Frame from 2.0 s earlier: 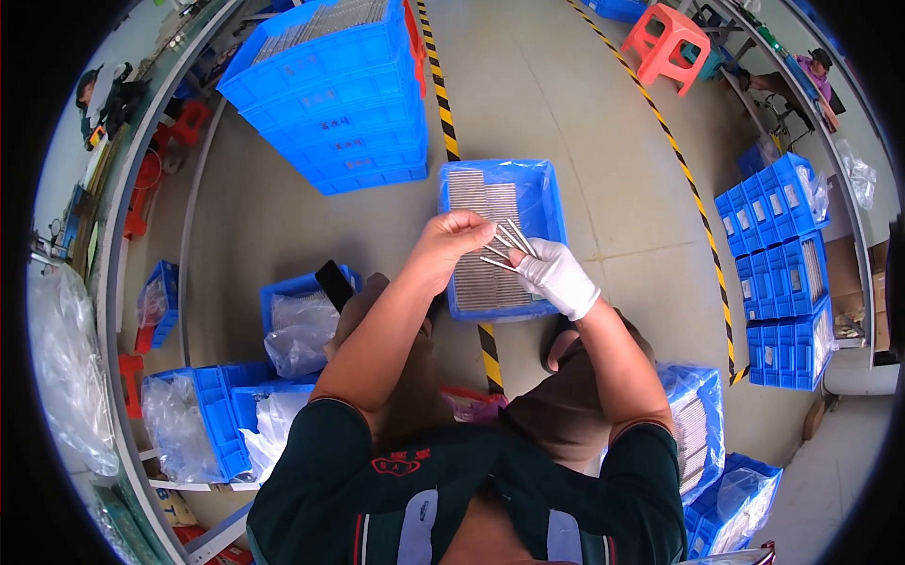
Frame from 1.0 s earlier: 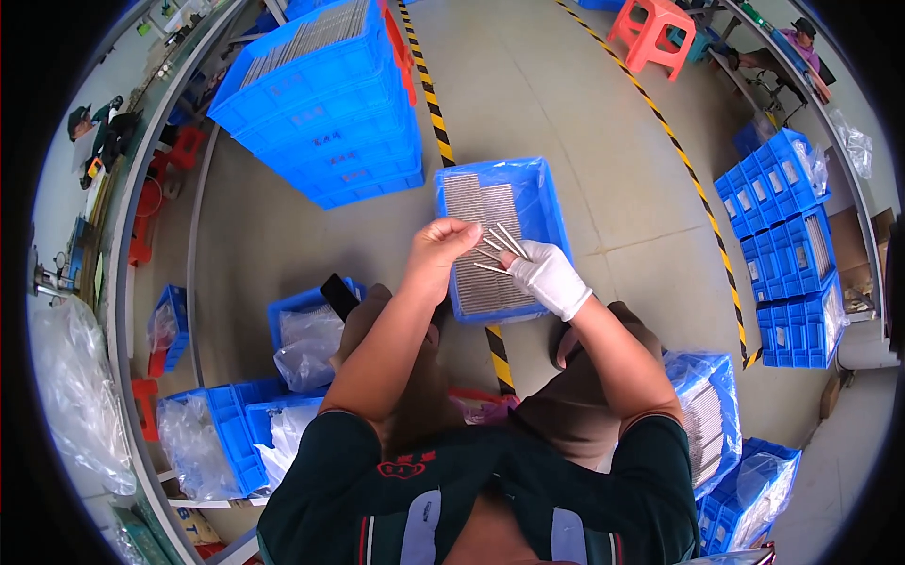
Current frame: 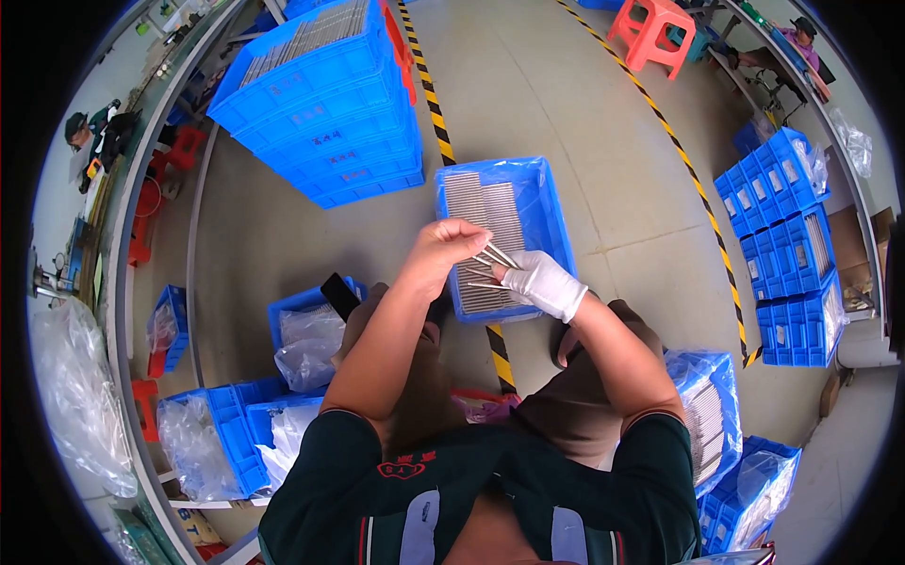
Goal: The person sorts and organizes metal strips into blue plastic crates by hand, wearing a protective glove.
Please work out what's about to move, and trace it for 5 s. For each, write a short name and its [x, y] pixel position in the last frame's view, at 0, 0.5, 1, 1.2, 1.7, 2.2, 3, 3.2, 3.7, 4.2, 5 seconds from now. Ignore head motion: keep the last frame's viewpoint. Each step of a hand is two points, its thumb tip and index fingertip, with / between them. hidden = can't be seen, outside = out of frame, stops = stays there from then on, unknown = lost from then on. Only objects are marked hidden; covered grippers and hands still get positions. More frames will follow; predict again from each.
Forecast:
bunch of thin metal rods: [495, 266] [512, 217] [508, 220] [506, 228] [496, 267] [508, 233] [509, 233] [512, 227] [510, 232] [507, 238] [500, 246]
left hand: [482, 235]/[484, 235] [461, 215]/[479, 217] [496, 222]/[511, 217] [492, 217]/[504, 219] [504, 220]/[491, 226] [464, 206]/[473, 217] [474, 219]/[480, 226] [480, 218]/[489, 222] [471, 217]/[477, 218] [475, 231]/[477, 231] [479, 234]/[480, 231]
right hand: [496, 270]/[496, 283] [507, 229]/[496, 232] [507, 202]/[506, 201] [512, 206]/[511, 206] [485, 271]/[483, 279] [509, 240]/[499, 247] [514, 242]/[519, 238] [516, 237]/[519, 234] [512, 240]/[508, 245] [509, 247]/[508, 256] [501, 249]/[501, 257]

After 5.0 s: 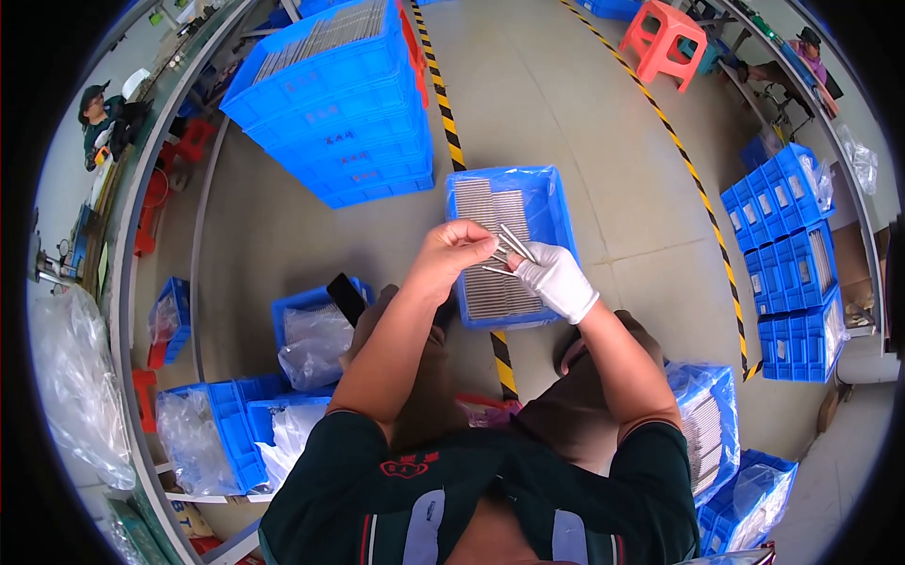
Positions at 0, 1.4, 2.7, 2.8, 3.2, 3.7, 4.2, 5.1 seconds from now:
bunch of thin metal rods: [511, 254] [502, 262] [505, 259] [505, 260] [509, 263] [507, 268] [504, 270] [546, 241]
left hand: [491, 242]/[492, 239] [485, 233]/[488, 236] [484, 237]/[495, 236] [486, 238]/[494, 238] [495, 242]/[501, 243] [486, 232]/[494, 234] [491, 243]/[498, 242] [464, 213]/[477, 225]
right hand: [512, 258]/[511, 265] [507, 260]/[509, 278] [508, 261]/[508, 268] [509, 264]/[512, 267] [513, 267]/[515, 270] [511, 275]/[511, 284] [507, 279]/[507, 281] [547, 252]/[551, 249]

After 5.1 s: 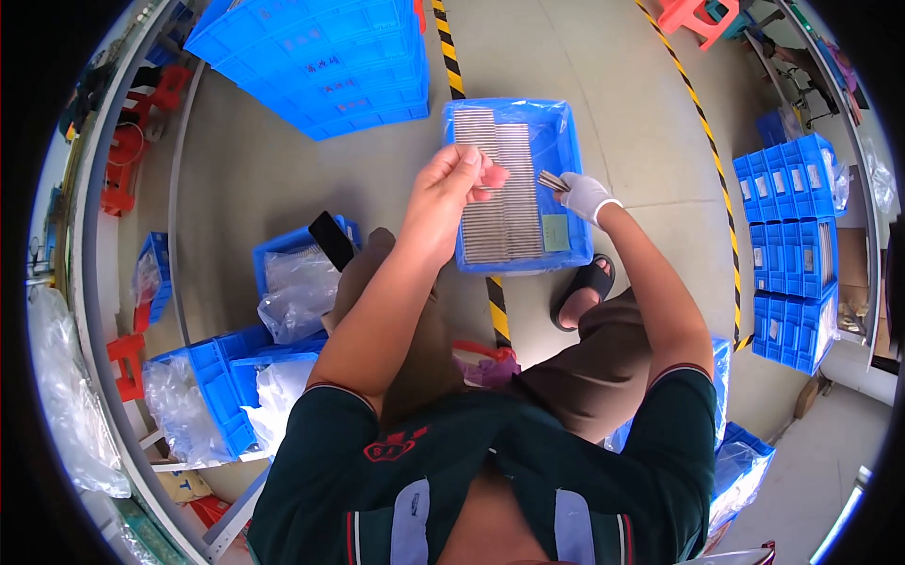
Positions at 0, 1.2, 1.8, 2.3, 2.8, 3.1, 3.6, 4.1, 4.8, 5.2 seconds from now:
bunch of thin metal rods: [556, 184] [518, 186] [515, 188] hidden hidden hidden hidden hidden hidden hidden
left hand: [473, 149]/[488, 164] [447, 171]/[465, 187] [448, 175]/[464, 190] [452, 173]/[470, 191] [470, 166]/[484, 181] [504, 174]/[509, 185] [509, 269]/[507, 282] [479, 295]/[476, 306] stops
right hand: [556, 196]/[560, 192] [526, 192]/[520, 189] [523, 193]/[517, 192] [540, 181]/[540, 181] [555, 171]/[560, 172] [705, 267]/[704, 263] [676, 437]/[676, 437] [688, 414]/[697, 417] [683, 415]/[684, 417] [689, 420]/[688, 423]

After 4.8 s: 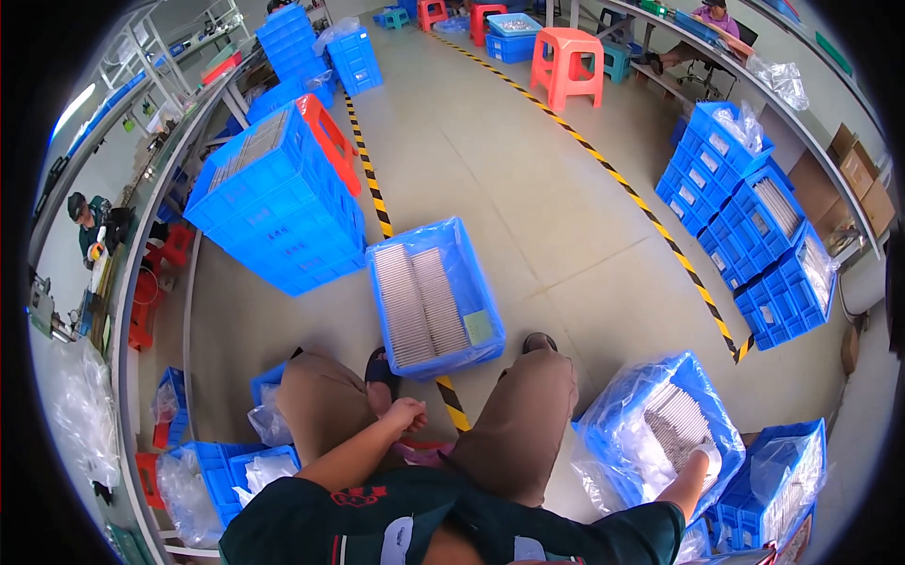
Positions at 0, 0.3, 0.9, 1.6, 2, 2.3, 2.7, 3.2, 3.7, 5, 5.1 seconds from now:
bunch of thin metal rods: hidden hidden hidden [488, 275] [420, 281] [420, 282] [419, 289] [414, 295] [408, 301] [404, 312] [404, 314]
left hand: [424, 401]/[424, 414] [429, 400]/[428, 411] [422, 392]/[423, 403] [397, 279]/[407, 287] [387, 278]/[396, 282] [392, 282]/[402, 282] [383, 279]/[393, 282] [387, 291]/[396, 291] [378, 282]/[386, 285] [387, 296]/[394, 295] [388, 298]/[395, 298]
right hand: [698, 450]/[702, 452] [705, 452]/[708, 454] [699, 438]/[703, 439] [487, 286]/[487, 292] [422, 288]/[430, 289] [421, 287]/[430, 288] [419, 294]/[424, 300] [414, 300]/[416, 308] [409, 300]/[414, 313] [402, 311]/[410, 327] [402, 312]/[409, 328]

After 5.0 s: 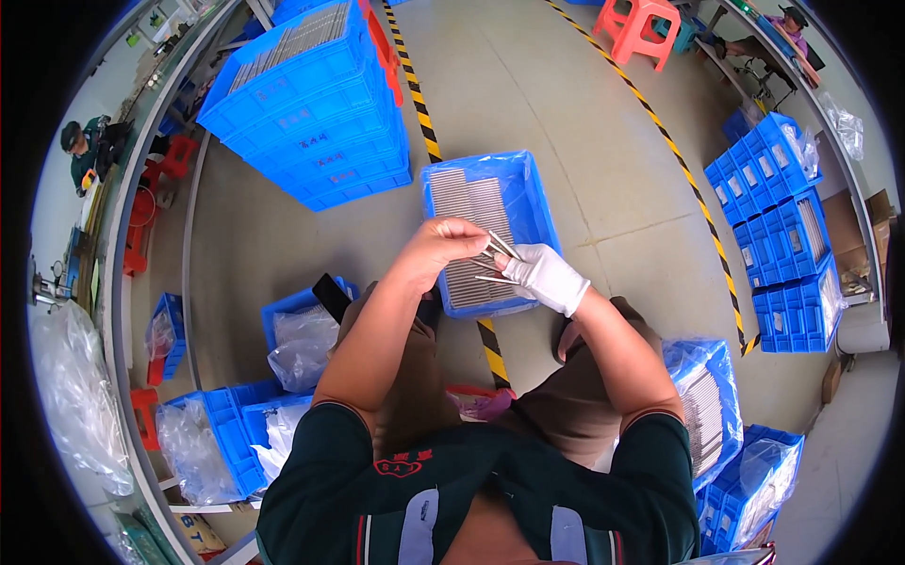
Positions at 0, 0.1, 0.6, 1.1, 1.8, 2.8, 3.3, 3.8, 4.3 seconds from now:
bunch of thin metal rods: [498, 258] [497, 260] [492, 269] [519, 211] [491, 229] [510, 226] [512, 225] [504, 234] [497, 239]
left hand: [483, 237]/[487, 237] [484, 240]/[487, 240] [484, 241]/[490, 240] [473, 219]/[488, 222] [473, 209]/[475, 222] [473, 212]/[478, 221] [480, 224]/[487, 227] [480, 223]/[484, 226] [474, 222]/[480, 224]
right hand: [498, 258]/[500, 276] [497, 259]/[499, 277] [492, 269]/[497, 286] [503, 223]/[497, 224] [503, 220]/[502, 223] [510, 234]/[511, 246] [515, 236]/[514, 242] [508, 242]/[505, 248] [504, 245]/[502, 253]

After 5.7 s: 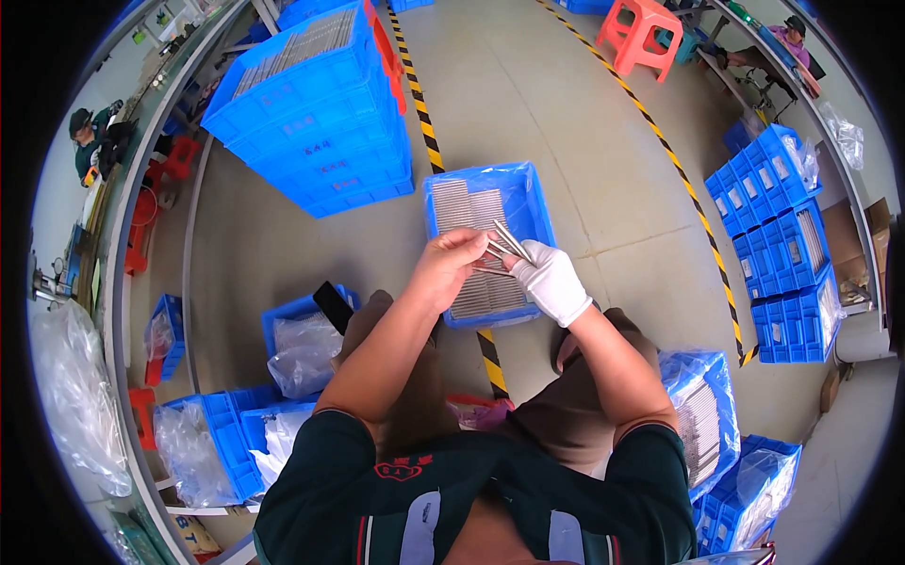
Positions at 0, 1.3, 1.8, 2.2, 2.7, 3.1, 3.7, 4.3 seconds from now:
bunch of thin metal rods: [506, 251] [498, 257] [502, 260] [505, 254] [504, 255] [504, 260] [502, 271] [497, 278]
left hand: [481, 238]/[491, 236] [475, 235]/[483, 238] [483, 238]/[490, 245] [478, 232]/[489, 236] [486, 245]/[488, 241] [488, 250]/[481, 251] [489, 262]/[479, 263] [479, 251]/[485, 264]
right hand: [509, 259]/[510, 258] [504, 264]/[505, 264] [507, 266]/[509, 273] [509, 258]/[507, 271] [505, 258]/[507, 270] [507, 262]/[509, 279] [507, 276]/[509, 289] [505, 278]/[496, 293]

